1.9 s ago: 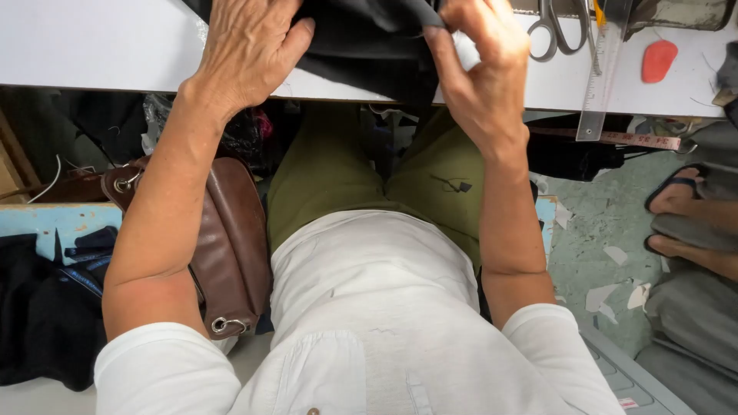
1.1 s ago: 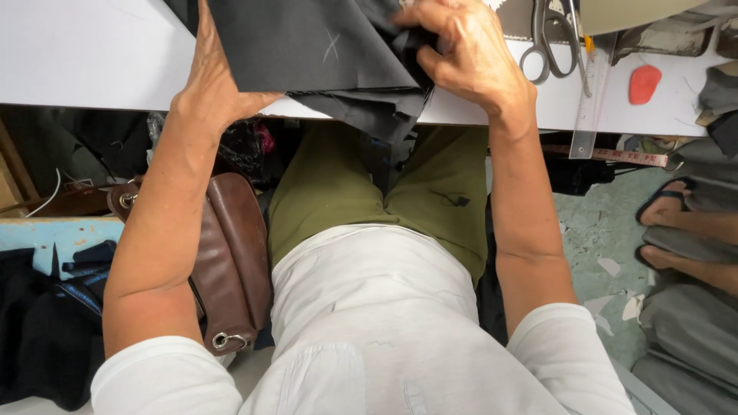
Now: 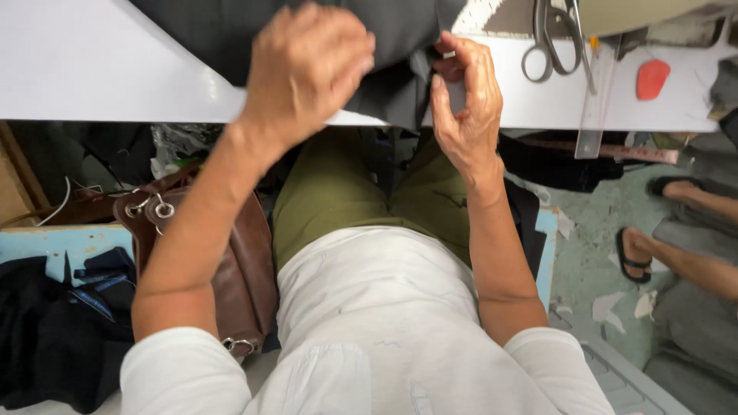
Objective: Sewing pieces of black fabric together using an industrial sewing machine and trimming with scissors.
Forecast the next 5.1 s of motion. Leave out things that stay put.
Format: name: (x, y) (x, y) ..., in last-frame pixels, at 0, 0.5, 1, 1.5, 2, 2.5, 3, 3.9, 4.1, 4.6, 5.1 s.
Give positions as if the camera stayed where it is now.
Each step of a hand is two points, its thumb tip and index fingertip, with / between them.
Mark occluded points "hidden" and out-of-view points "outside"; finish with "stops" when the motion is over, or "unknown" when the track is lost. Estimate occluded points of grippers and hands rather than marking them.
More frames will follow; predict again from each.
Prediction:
black fabric pieces: (375, 40) (297, 42) (285, 58) (342, 64) (357, 69) (355, 66) (293, 50) (298, 45) (295, 46) stops
left hand: (369, 48)/(369, 38) (388, 61)/(392, 62) (377, 93)/(390, 67) (295, 87)/(292, 69) (293, 86)/(302, 76) (305, 89)/(296, 78) (389, 63)/(410, 74) (406, 47)/(425, 64) (422, 50)/(437, 62) (407, 62)/(395, 82) (422, 66)/(417, 74)
right hand: (442, 71)/(445, 35) (445, 76)/(445, 40) (417, 74)/(427, 51) (409, 69)/(404, 70) (431, 71)/(412, 75) (439, 71)/(415, 74) (487, 85)/(473, 61) (436, 92)/(427, 78) (436, 92)/(428, 78) (460, 91)/(456, 72) (481, 104)/(456, 91)

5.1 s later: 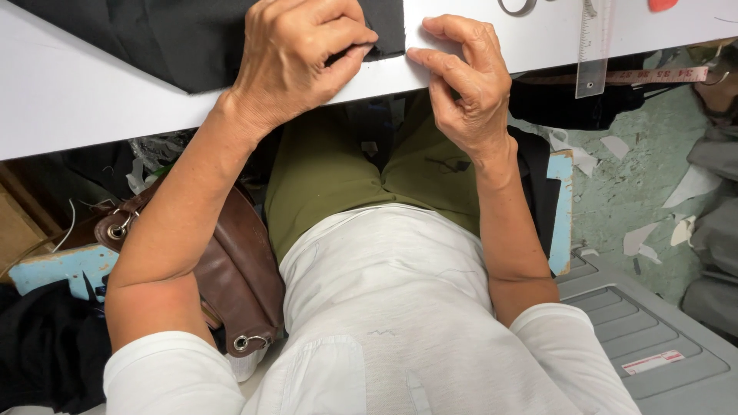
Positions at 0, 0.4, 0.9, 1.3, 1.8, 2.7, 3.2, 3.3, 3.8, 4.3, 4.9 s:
black fabric pieces: (208, 37) (206, 37) (207, 43) (206, 44) (207, 43) (205, 33) outside outside outside outside outside
left hand: (367, 29)/(364, 39) (364, 25)/(368, 32) (357, 34)/(365, 45) (355, 38)/(364, 50) (354, 42)/(366, 51) (353, 44)/(353, 54) (285, 26)/(301, 32) outside/(295, 2) outside outside outside
right hand: (446, 61)/(413, 52) (430, 61)/(396, 53) (438, 45)/(403, 29) (440, 52)/(402, 31) (440, 52)/(404, 31) (404, 58)/(381, 45) (340, 29)/(315, 14) outside outside outside outside

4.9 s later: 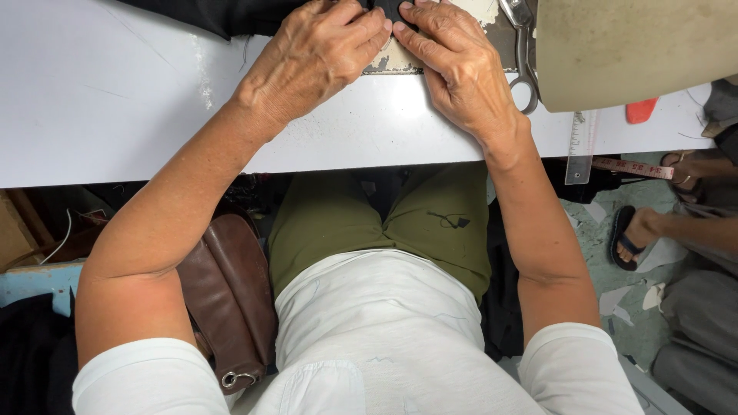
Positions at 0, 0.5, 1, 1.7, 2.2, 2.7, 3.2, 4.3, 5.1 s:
black fabric pieces: (236, 15) (237, 11) outside outside outside outside outside outside outside
left hand: (373, 20)/(371, 33) (371, 23)/(379, 26) (366, 19)/(383, 12) outside outside outside outside/(395, 3) (357, 4)/outside (358, 4)/outside
right hand: (424, 39)/(393, 24) (423, 39)/(397, 23) (427, 33)/(398, 8) (437, 31)/outside (440, 29)/outside (442, 31)/outside outside/(451, 19) outside outside

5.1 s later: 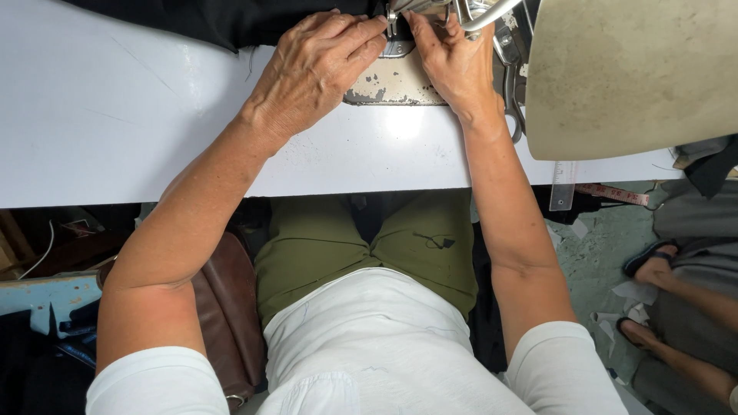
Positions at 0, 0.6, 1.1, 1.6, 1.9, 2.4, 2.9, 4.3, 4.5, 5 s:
right hand: (416, 10)/(422, 24) (432, 13)/(432, 1) (412, 50)/(397, 36) (443, 35)/(416, 12) (431, 32)/(405, 9) (435, 39)/(405, 12) (427, 33)/(406, 12) (439, 51)/(409, 24) (554, 133)/(559, 98) (688, 121)/outside

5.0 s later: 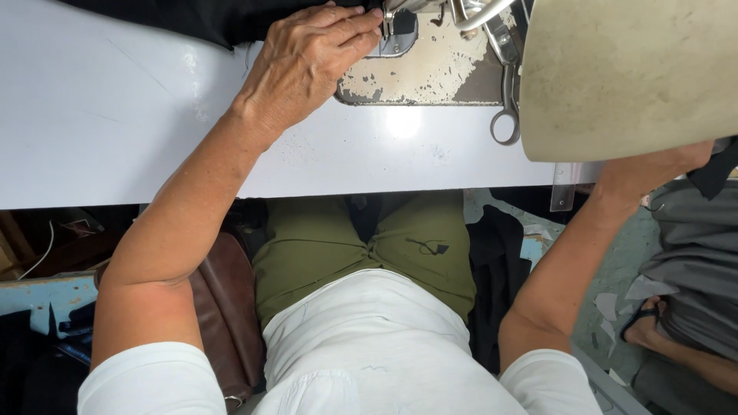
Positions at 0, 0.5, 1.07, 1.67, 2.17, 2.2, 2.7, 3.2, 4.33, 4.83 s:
black fabric pieces: (225, 20) (224, 19) (225, 19) (214, 20) (153, 34) (148, 35) (91, 132) (110, 151) hidden (136, 155)
metal tailor's scissors: (510, 71) (510, 71) (510, 71) (510, 71) (499, 76) (498, 74) (474, 128) (337, 186) (424, 153) (464, 105)
left hand: (355, 36)/(376, 34) (347, 37)/(374, 38) (355, 35)/(378, 31) (347, 24)/(376, 18) unknown
right hand: (687, 122)/outside (671, 114)/(732, 92) (682, 110)/(730, 84) (651, 128)/(674, 101) (500, 117)/(497, 97) (502, 120)/(499, 94) (485, 188)/(488, 150) (362, 233)/(356, 197) (407, 202)/(421, 181) (476, 155)/(458, 121)

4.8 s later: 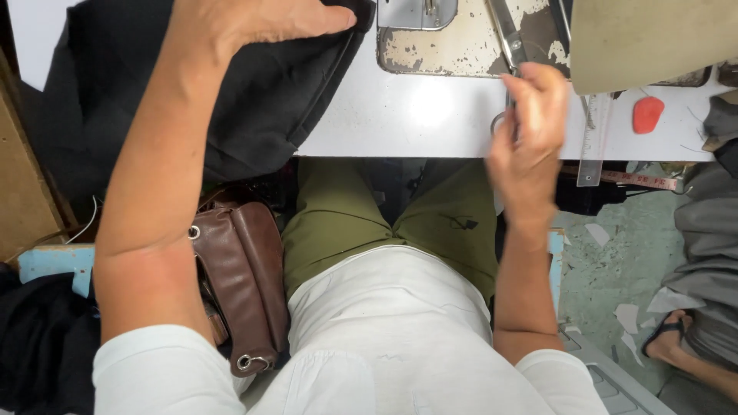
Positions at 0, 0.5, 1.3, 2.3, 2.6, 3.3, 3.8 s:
black fabric pieces: (213, 98) (324, 143) (359, 147) (362, 146) (359, 145) (360, 145) (332, 126)
left hand: (346, 18)/(288, 16) outside (442, 55)/(406, 67) (432, 76)/(429, 55) (413, 60)/(407, 38) (400, 45)/(413, 1) (394, 63)/(418, 61)
right hand: (520, 113)/(507, 76) (400, 156)/(388, 133) (433, 71)/(443, 55) (440, 62)/(441, 72) (434, 60)/(440, 74) (441, 63)/(426, 55) (448, 53)/(422, 50)

